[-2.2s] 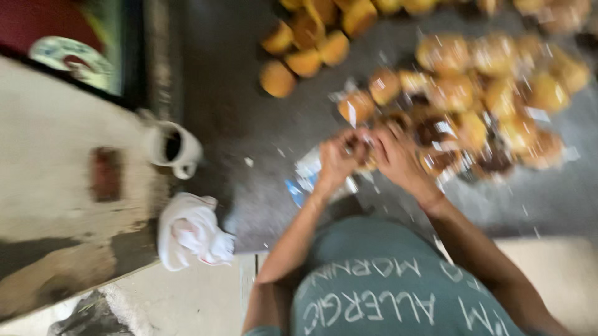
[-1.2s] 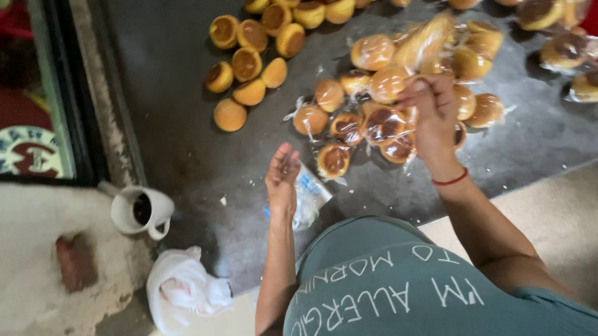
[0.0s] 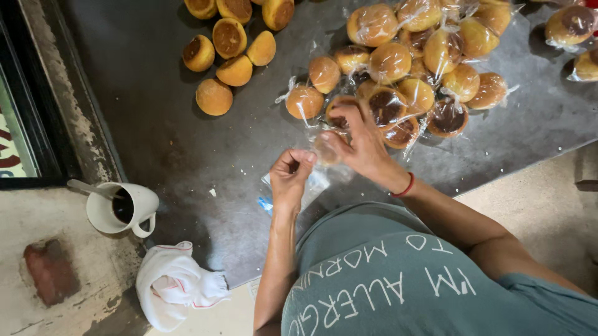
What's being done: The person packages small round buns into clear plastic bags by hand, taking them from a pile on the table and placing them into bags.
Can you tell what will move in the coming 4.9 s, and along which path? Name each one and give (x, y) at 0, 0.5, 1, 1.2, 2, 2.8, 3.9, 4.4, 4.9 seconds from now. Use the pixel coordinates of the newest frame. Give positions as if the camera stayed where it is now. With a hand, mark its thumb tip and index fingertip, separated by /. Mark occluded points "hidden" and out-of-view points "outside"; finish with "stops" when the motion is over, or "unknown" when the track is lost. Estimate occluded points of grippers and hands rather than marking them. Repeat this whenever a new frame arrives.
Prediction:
small round bun with browned base: hidden hidden outside outside hidden (299, 188) (320, 184) (298, 173) (319, 152)
clear plastic bag: (322, 157) (257, 153) (239, 160) (248, 146) (290, 143) (295, 184) (313, 180) (294, 170) (317, 150)
left hand: (313, 158)/(311, 157) (254, 164)/(251, 163) (248, 161)/(247, 149) (269, 149)/(262, 136) (292, 160)/(284, 125) (283, 178)/(285, 164) (299, 168)/(298, 164) (289, 161)/(292, 158) (269, 159)/(262, 155)
right hand: (325, 135)/(334, 123) (298, 106)/(298, 95) outside outside (311, 155)/(295, 130) (319, 166)/(318, 166) (307, 153)/(301, 152) (297, 161)/(291, 152) (352, 124)/(350, 124)

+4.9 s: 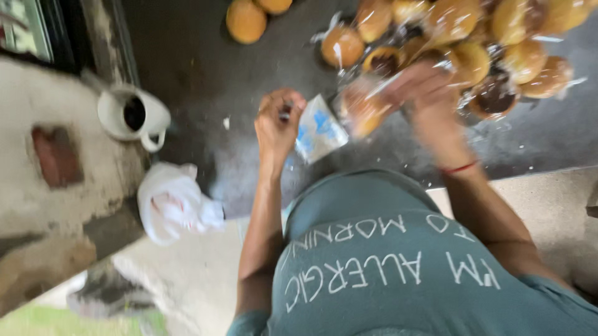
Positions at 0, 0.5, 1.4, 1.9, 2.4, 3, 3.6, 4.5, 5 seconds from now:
small round bun with browned base: (364, 108) (349, 91) stops
blue-printed pack of plastic bags: (320, 130) (299, 119) (310, 100) (307, 108) (306, 112) (292, 99) (268, 109) stops
clear plastic bag: (364, 105) (350, 92) stops
clear plastic bag: hidden hidden hidden hidden hidden (227, 96) (297, 66) (294, 116) (318, 131)
left hand: (301, 106)/(295, 101) (282, 118)/(267, 106) (305, 124)/(302, 117) (304, 124)/(298, 114) (302, 135)/(299, 122) (215, 119)/(216, 119) (291, 126)/(289, 121) (289, 107)/(283, 91) (305, 105)/(300, 100)
right hand: (407, 86)/(404, 85) (404, 77)/(397, 76) (308, 123)/(311, 128) (313, 126)/(312, 123) (318, 126)/(309, 107) (302, 112)/(295, 82) (317, 76)/(312, 67) (294, 114)/(292, 105) (332, 109)/(331, 108)

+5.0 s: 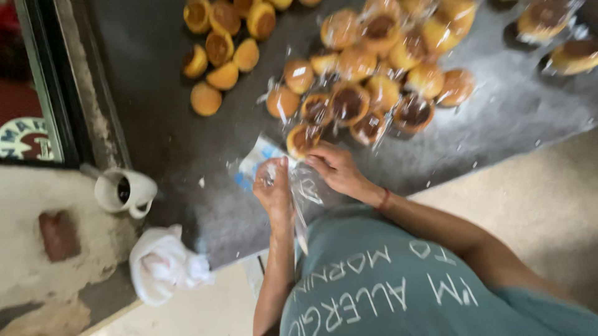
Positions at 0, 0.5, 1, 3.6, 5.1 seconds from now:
clear plastic bag: (301, 182) (331, 145) (333, 135) (276, 137) (303, 144)
left hand: (285, 162)/(280, 160) (321, 143)/(314, 136) (310, 127)/(303, 119) (272, 163)/(271, 154) (308, 155)/(291, 123)
right hand: (308, 162)/(308, 161) (348, 136)/(349, 136) (354, 110)/(361, 110) unknown

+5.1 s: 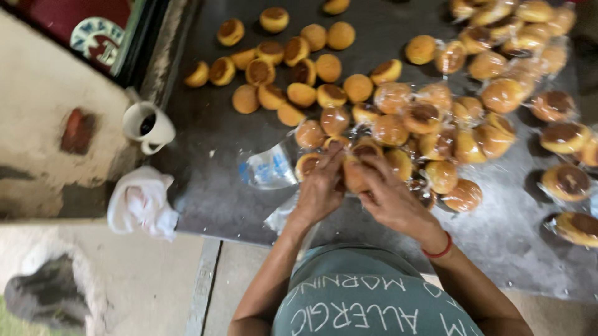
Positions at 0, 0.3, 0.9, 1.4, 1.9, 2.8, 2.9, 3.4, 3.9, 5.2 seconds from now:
larger golden bun: (360, 170) (364, 177) (382, 212) (366, 212) (359, 206) (449, 23) (454, 14) hidden hidden hidden
larger golden bun: (421, 49) (421, 49) (421, 49) (421, 49) (421, 49) (421, 49) (421, 49) (421, 49) (421, 49) (438, 55)
clear plastic bag: (346, 173) (364, 179) (381, 209) (365, 211) (358, 204) (447, 25) (453, 15) hidden hidden hidden
clear plastic bag: hidden hidden hidden hidden hidden (338, 220) (343, 214) (351, 189) (344, 190) (346, 176)
left hand: (342, 184)/(346, 149) (348, 196)/(365, 166) (357, 188)/(356, 183) (356, 201)/(357, 199) (352, 198)/(355, 190) (341, 198)/(343, 180) (346, 199)/(348, 180) (331, 186)/(332, 181) (339, 191)/(338, 193) (348, 184)/(344, 164)
right hand: (359, 196)/(356, 159) (366, 187)/(366, 173) (402, 197)/(398, 196) (364, 200)/(361, 193) (362, 200)/(358, 191) (419, 142)/(422, 126) (374, 175)/(370, 163) (370, 194)/(369, 196) (345, 200)/(355, 187) (447, 53)/(451, 34)

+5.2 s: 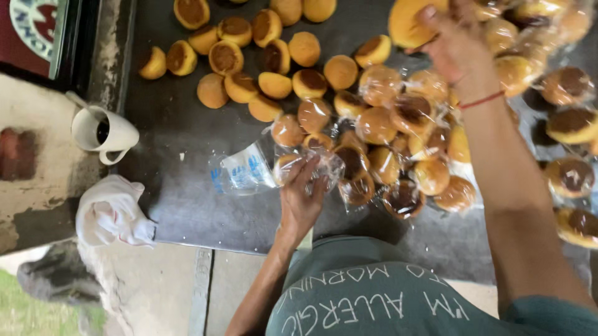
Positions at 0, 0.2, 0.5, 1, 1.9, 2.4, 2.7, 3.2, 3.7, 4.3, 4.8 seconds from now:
larger golden bun: (416, 21) (393, 76) (327, 143) (314, 196) (328, 191) (319, 235) (320, 251) (315, 233) (350, 139) hidden hidden
clear plastic bag: (320, 170) (318, 165) (296, 144) (320, 180) (334, 172) (322, 208) (325, 222) (323, 206) (354, 132) hidden hidden
clear plastic bag: hidden hidden hidden hidden hidden hidden hidden hidden (288, 236) (282, 217) (292, 198)
left hand: (322, 178)/(316, 157) (322, 176)/(317, 151) (321, 167)/(310, 130) (308, 185)/(305, 148) (316, 206)/(311, 201) (316, 201)/(319, 194) (320, 209)/(323, 201) (319, 198)/(321, 193) (304, 195)/(291, 171) (283, 185)/(277, 172) (292, 189)/(288, 173)
right hand: (428, 15)/outside (407, 84)/(409, 43) (343, 151)/(356, 108) (329, 189)/(315, 155) (364, 205)/(360, 204) (327, 212)/(323, 208) (335, 194)/(331, 193) (329, 200)/(328, 193) (375, 143)/(369, 146) (296, 195)/(294, 187) (303, 201)/(305, 196)

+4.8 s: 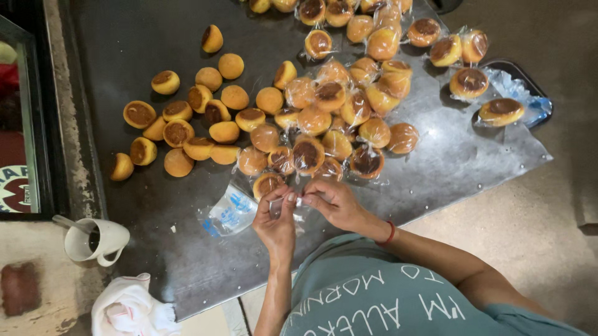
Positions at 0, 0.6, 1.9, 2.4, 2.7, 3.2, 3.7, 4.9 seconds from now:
small golden bun: (225, 154) (225, 154) (225, 154) (225, 154) (225, 154) (225, 154) (268, 150) (275, 198)
clear plastic bag: (296, 203) (296, 201) (297, 184) (267, 181) (260, 178) (270, 185) (270, 206) (292, 194)
left hand: (292, 196)/(283, 185) (298, 197)/(284, 183) (297, 179)/(287, 169) (276, 181)/(263, 169) (293, 187)/(263, 168) (251, 198)/(251, 183) (252, 221)/(258, 200) (286, 219)/(282, 182)
right hand: (306, 200)/(306, 197) (312, 195)/(323, 193) (304, 178)/(312, 165) (300, 164)/(299, 162) (287, 178)/(286, 181) (284, 174)/(285, 174) (276, 150)/(270, 133) (303, 191)/(297, 181)

